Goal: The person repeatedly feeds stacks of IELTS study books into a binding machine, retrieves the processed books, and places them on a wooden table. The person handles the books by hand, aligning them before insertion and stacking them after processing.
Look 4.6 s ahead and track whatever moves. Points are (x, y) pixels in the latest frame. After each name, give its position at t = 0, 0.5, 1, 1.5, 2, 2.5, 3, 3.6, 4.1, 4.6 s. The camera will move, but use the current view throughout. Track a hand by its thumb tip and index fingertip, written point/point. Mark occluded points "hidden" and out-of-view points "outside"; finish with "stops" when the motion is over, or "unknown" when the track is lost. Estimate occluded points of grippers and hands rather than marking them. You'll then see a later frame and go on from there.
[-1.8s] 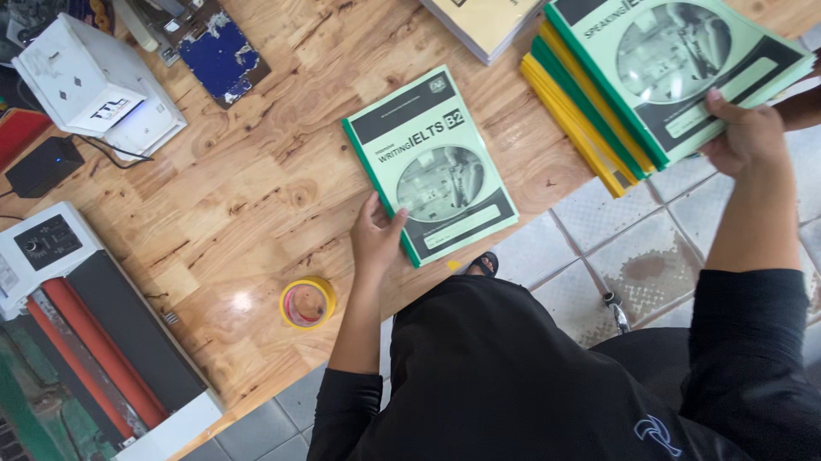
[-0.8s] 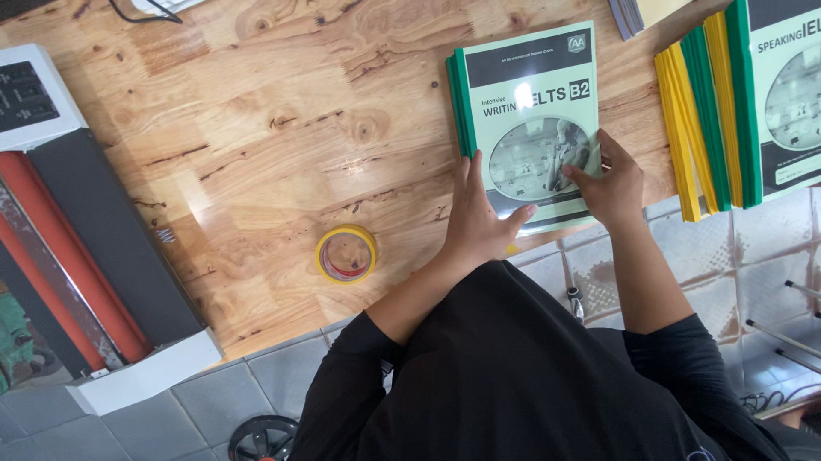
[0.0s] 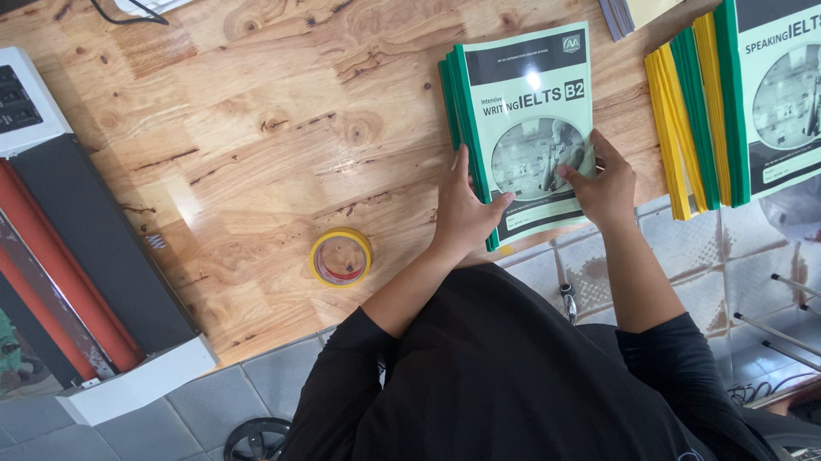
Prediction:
stack of green Writing IELTS B2 books: (526, 136) (525, 137) (513, 143) (615, 158) (606, 181) (597, 147) (646, 172) outside outside outside
left hand: (513, 194)/(460, 142) (502, 194)/(458, 143) (492, 156)/(456, 137) (522, 196)/(505, 157) (522, 184)/(508, 148) (540, 162)/(526, 138) (550, 168)/(545, 141) outside outside outside
right hand: (559, 171)/(596, 133) (558, 174)/(591, 134) (543, 178)/(577, 143) (583, 175)/(606, 133) (579, 161)/(614, 132) (600, 154)/(608, 139) (613, 184)/(648, 166) outside outside outside

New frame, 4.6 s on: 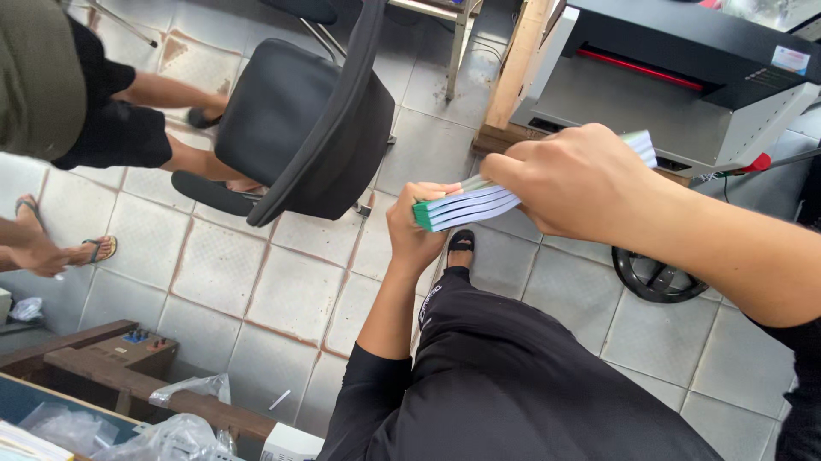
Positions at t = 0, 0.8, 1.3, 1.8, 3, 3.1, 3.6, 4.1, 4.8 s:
stack of green Writing IELTS B2 books: (513, 190) (637, 184) (719, 212) (677, 186) (644, 177) (645, 175) (651, 156) (654, 137) (647, 124)
left hand: (465, 198)/(440, 196) (593, 195)/(578, 141) (537, 287)/(515, 303) (565, 276)/(545, 265) (607, 175)/(597, 150) (598, 162)/(583, 139) (606, 199)/(611, 197) (609, 155)/(610, 147) (586, 140)/(592, 115)
right hand: (525, 194)/(504, 173) (667, 181)/(652, 157) (751, 210)/(762, 200) (710, 207)/(713, 195) (653, 214)/(650, 202) (652, 216)/(648, 206) (669, 189)/(665, 179) (662, 165)/(645, 156) (668, 168)/(687, 155)

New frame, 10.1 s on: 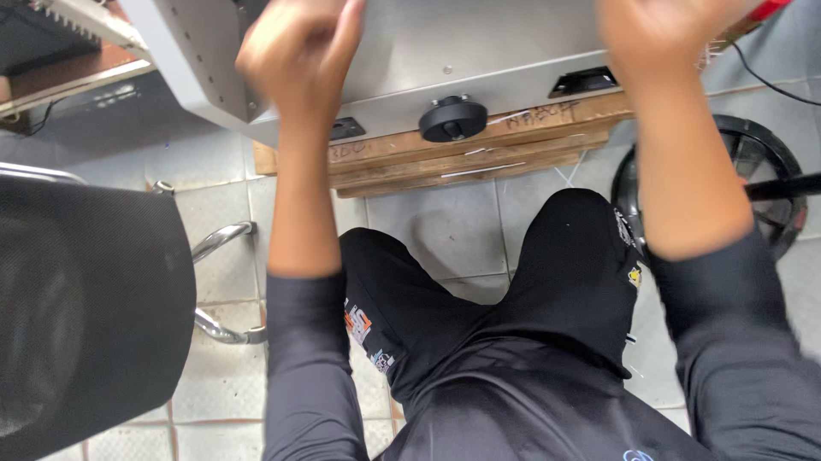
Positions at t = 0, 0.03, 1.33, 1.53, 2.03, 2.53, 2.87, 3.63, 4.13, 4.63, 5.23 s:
left hand: (349, 19)/(340, 38) (326, 49)/(318, 65) (325, 132)/(241, 115) (325, 132)/(240, 116) (324, 133)/(238, 120) (324, 128)/(238, 118) (323, 126)/(240, 115) (324, 126)/(243, 115) (325, 123)/(242, 112) (325, 122)/(241, 111) (324, 121)/(235, 112)

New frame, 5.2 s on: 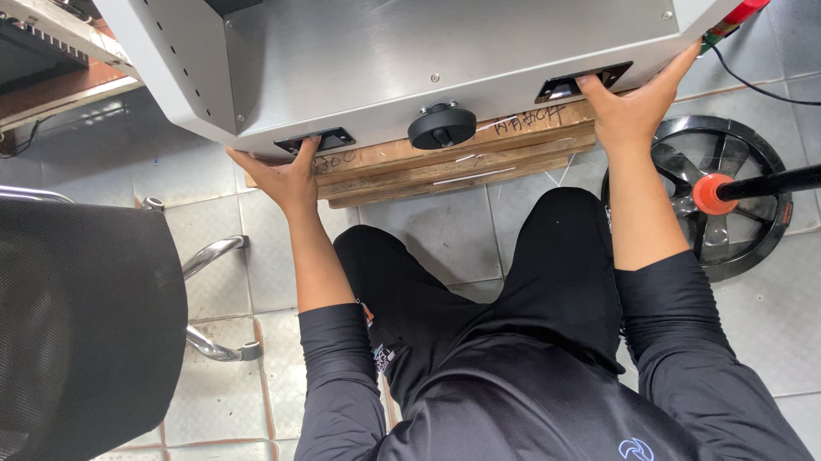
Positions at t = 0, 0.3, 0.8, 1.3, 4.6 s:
left hand: (316, 134)/(228, 129) (315, 134)/(227, 129) (316, 133)/(229, 126) (317, 135)/(233, 128) (324, 135)/(242, 118)
right hand: (585, 85)/(686, 26) (585, 86)/(685, 27) (587, 83)/(687, 28) (588, 89)/(687, 31) (536, 15)/outside

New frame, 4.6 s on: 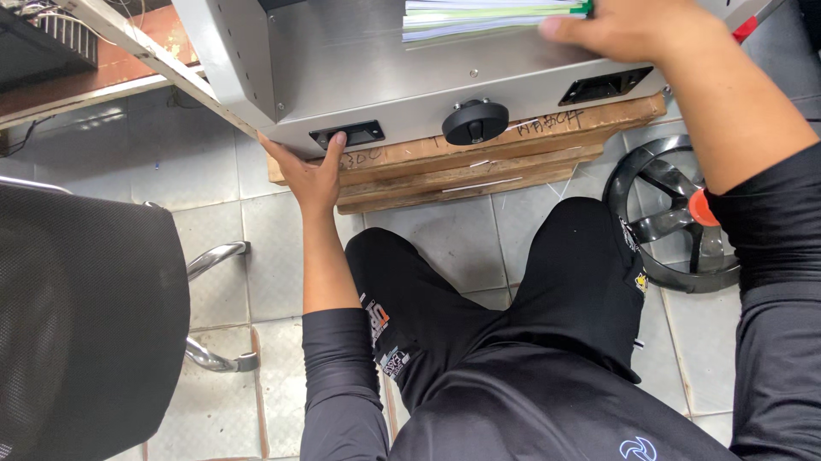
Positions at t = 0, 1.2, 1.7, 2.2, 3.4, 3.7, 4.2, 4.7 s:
left hand: (342, 138)/(263, 118) (269, 186)/(216, 173) (255, 198)/(197, 182) (276, 149)/(252, 163) outside outside outside (378, 70)/(371, 43)

